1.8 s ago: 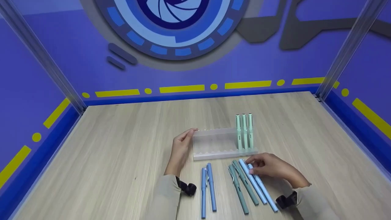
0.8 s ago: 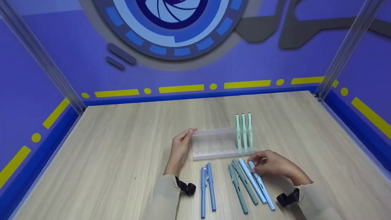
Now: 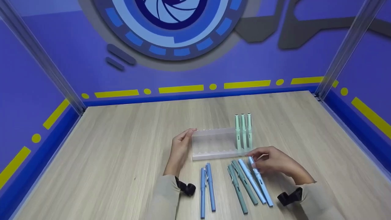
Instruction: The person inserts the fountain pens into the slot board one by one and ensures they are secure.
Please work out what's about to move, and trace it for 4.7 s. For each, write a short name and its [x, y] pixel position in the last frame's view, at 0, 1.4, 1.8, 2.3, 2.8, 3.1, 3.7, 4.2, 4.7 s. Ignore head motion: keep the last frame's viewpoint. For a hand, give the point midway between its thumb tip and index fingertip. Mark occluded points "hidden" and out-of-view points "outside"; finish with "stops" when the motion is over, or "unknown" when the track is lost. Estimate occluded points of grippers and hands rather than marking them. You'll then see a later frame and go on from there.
light blue fountain pen: [261, 182] [244, 153] [239, 142] [236, 135] [233, 135] stops
right hand: [252, 162] [244, 136] [241, 128] [240, 123] [237, 124] [235, 125] [234, 124] [232, 123] [231, 122]

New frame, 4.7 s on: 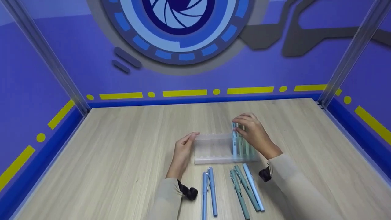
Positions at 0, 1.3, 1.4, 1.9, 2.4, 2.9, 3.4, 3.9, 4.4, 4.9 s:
right hand: [234, 127] [242, 133] [242, 136] [246, 154] [251, 166] [251, 170] [250, 170] [245, 172] stops

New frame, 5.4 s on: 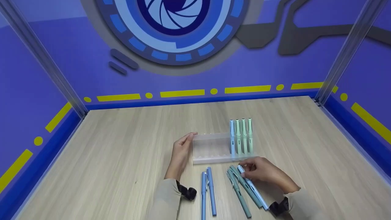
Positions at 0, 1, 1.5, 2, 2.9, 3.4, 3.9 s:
light blue fountain pen: [253, 187] [254, 185] [253, 178] [249, 171] [237, 149] [232, 139] [229, 137]
right hand: [241, 172] [244, 168] [244, 159] [244, 153] [237, 134] [234, 127] [232, 126]

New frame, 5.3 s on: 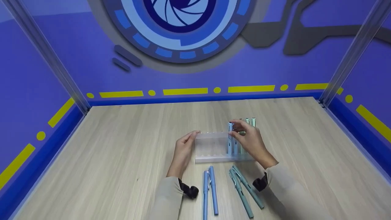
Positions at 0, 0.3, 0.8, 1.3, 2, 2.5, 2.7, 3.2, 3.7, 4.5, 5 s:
right hand: [231, 130] [231, 130] [231, 129] [230, 127] [230, 126] [233, 130] [234, 138] [234, 162] [236, 171] [236, 173] [237, 174]

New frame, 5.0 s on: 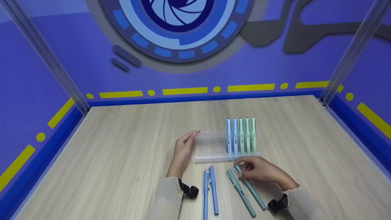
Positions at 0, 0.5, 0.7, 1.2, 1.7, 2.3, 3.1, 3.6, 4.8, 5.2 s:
dark green fountain pen: [250, 187] [249, 187] [248, 185] [247, 178] [242, 167] [234, 148] [228, 137] [226, 138] stops
right hand: [238, 173] [239, 170] [240, 168] [241, 161] [239, 151] [237, 134] [233, 127] [230, 129] [225, 131] [225, 128]

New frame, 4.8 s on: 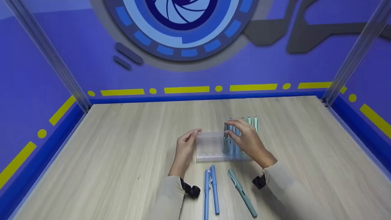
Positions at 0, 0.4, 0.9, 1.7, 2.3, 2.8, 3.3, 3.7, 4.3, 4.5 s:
right hand: [227, 130] [227, 128] [227, 126] [226, 126] [225, 138] [226, 158] [230, 172] [230, 174] [230, 179] [231, 178]

